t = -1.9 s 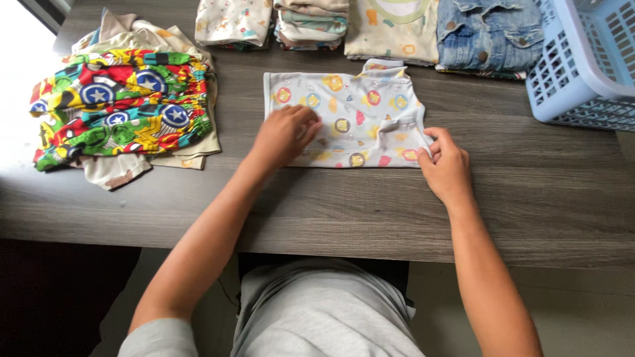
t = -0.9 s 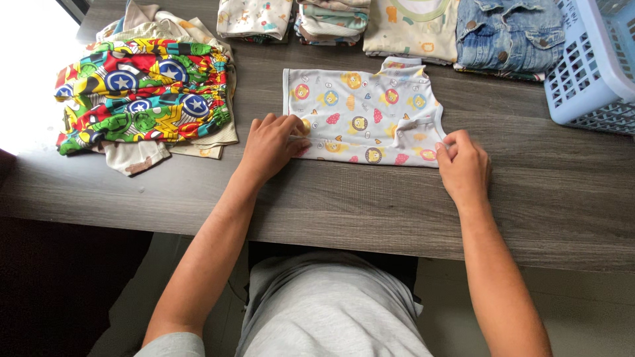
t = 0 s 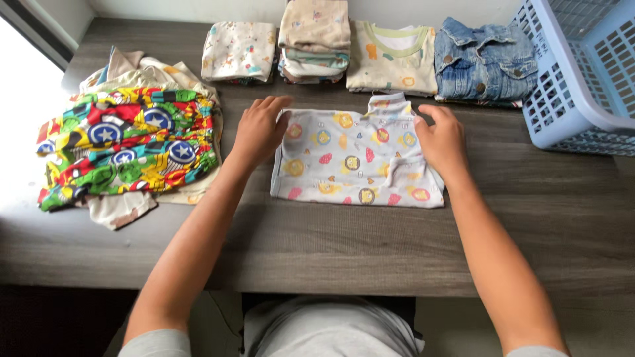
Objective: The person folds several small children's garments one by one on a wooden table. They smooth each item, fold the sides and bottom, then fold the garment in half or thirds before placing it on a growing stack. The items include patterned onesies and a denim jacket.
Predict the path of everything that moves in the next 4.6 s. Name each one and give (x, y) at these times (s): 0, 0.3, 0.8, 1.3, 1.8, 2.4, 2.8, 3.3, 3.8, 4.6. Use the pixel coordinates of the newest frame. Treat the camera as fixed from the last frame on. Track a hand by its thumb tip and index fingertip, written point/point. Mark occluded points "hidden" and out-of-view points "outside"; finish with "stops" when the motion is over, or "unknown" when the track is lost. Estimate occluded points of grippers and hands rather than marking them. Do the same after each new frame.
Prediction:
left hand: (287, 116)/(290, 100) (304, 107)/(295, 89) (294, 111)/(287, 88) (284, 134)/(287, 129) (289, 134)/(287, 132) (294, 131)/(292, 128) (399, 148)/(399, 120) (395, 155)/(403, 139) (400, 161)/(409, 139) (319, 151)/(309, 120)
right hand: (417, 122)/(422, 111) (406, 100)/(416, 89) (424, 105)/(429, 99) (422, 146)/(426, 139) (421, 147)/(433, 128) (439, 158)/(430, 144) (419, 168)/(422, 138) (423, 156)/(422, 138) (417, 159)/(421, 145) (386, 150)/(387, 126)

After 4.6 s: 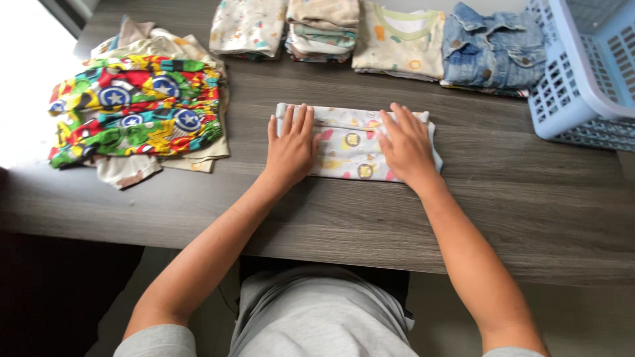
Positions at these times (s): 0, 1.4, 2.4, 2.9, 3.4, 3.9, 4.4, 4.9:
white baby shirt with pink and yellow print: (355, 144) (321, 144) (310, 138) (307, 136) (338, 133) (358, 138) (362, 139) (354, 122)
left hand: (318, 135)/(308, 106) (254, 144)/(232, 124) (250, 143)/(232, 134) (243, 142)/(227, 103) (340, 169)/(339, 145) (373, 179)/(377, 166) (390, 188)/(387, 168) (294, 143)/(310, 126)
right hand: (382, 136)/(384, 114) (264, 105)/(261, 98) (253, 89)/(258, 92) (263, 99)/(262, 70) (351, 112)/(361, 79) (384, 121)/(392, 99) (394, 128)/(389, 105) (389, 132)/(388, 126)

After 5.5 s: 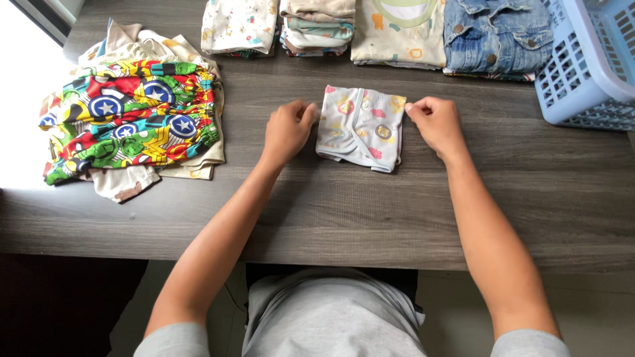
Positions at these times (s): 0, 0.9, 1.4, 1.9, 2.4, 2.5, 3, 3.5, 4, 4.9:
white baby shirt with pink and yellow print: (361, 127) (363, 121) (362, 120) (365, 115) (364, 117) (364, 116) (364, 114) (371, 118) (367, 124) (368, 126)
left hand: (314, 106)/(309, 113) (342, 99)/(324, 62) (337, 97)/(320, 60) (337, 97)/(320, 56) (401, 155)/(385, 109) (403, 153)/(390, 104) (392, 157)/(385, 110) (347, 123)/(337, 99) (331, 131)/(322, 111) (332, 136)/(318, 107)
right hand: (406, 108)/(409, 112) (397, 94)/(403, 85) (395, 94)/(402, 81) (406, 99)/(405, 71) (422, 107)/(409, 96) (422, 105)/(407, 97) (424, 105)/(408, 99) (411, 124)/(411, 109) (388, 142)/(396, 121) (395, 135)/(396, 125)

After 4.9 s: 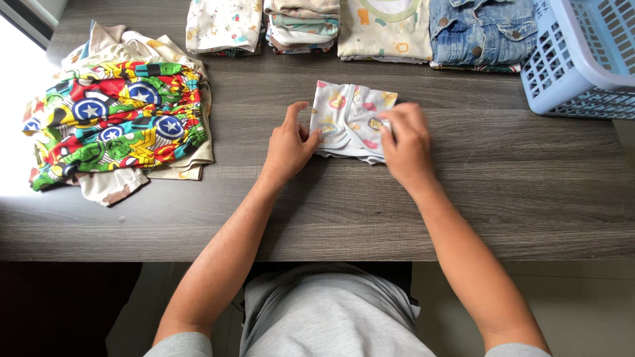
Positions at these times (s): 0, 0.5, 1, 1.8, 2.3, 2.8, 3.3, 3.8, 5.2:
white baby shirt with pink and yellow print: (352, 121) (353, 120) (356, 119) (356, 121) (358, 161) (344, 142) (344, 136) (346, 132) (384, 28)
left hand: (319, 133)/(304, 105) (326, 143)/(325, 121) (325, 149)/(329, 140) (331, 149)/(350, 139) (336, 124)/(338, 135) (315, 103)/(317, 78) (317, 124)/(298, 112) (323, 116)/(307, 110) (354, 38)/outside
right hand: (381, 130)/(381, 120) (354, 163)/(351, 147) (380, 167)/(371, 154) (384, 166)/(372, 153) (405, 129)/(394, 111) (376, 110)/(377, 93) (376, 130)/(391, 114) (370, 130)/(378, 127) (417, 18)/outside

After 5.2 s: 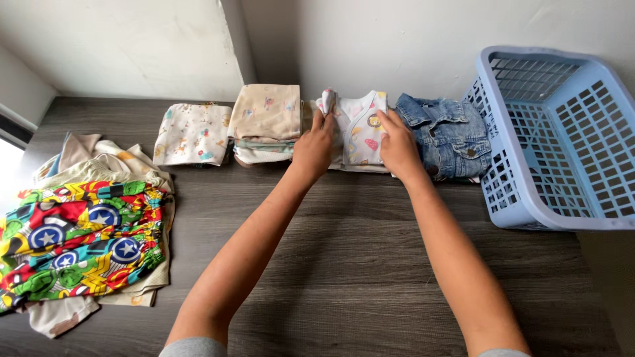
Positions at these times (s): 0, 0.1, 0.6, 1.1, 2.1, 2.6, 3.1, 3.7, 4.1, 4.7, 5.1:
colorful superhero print shorts: (79, 238) (79, 238) (79, 238) (79, 238) (64, 230) (121, 221) (280, 262) (316, 245) (288, 269) (313, 268) (310, 259)
left hand: (322, 144)/(326, 111) (322, 144)/(323, 110) (344, 123)/(334, 96) (343, 127)/(331, 99) (119, 278)/(83, 251) (89, 228)/(82, 213) (255, 250)/(261, 241) (259, 280)/(271, 246) (193, 242)/(208, 226) (244, 191)/(242, 174) (241, 174)/(237, 171)
right hand: (383, 133)/(379, 107) (383, 137)/(379, 112) (358, 127)/(368, 102) (356, 132)/(366, 108) (137, 243)/(116, 239) (146, 244)/(135, 220) (319, 287)/(316, 260) (326, 227)/(323, 240) (361, 236)/(339, 230) (359, 208)/(366, 203) (358, 201)/(362, 188)

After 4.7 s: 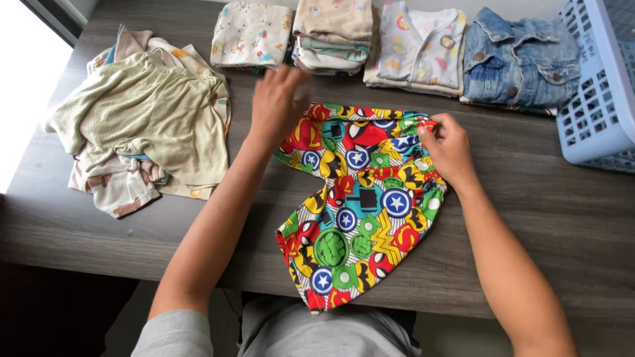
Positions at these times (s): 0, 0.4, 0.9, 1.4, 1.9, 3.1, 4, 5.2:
colorful superhero print shorts: (357, 193) (356, 183) (352, 175) (341, 167) (333, 168) (348, 180) (376, 166) (375, 169)
left hand: (305, 99)/(304, 79) (301, 83)/(296, 80) (319, 126)/(306, 95) (294, 156)/(281, 152) (262, 171)/(257, 154) (280, 170)/(275, 152) (333, 113)/(329, 88) (318, 127)/(322, 109)
right hand: (419, 129)/(425, 126) (418, 121)/(424, 109) (391, 148)/(399, 121) (388, 149)/(395, 125) (353, 176)/(359, 157) (443, 183)/(443, 171) (337, 128)/(331, 110) (328, 132)/(331, 127)

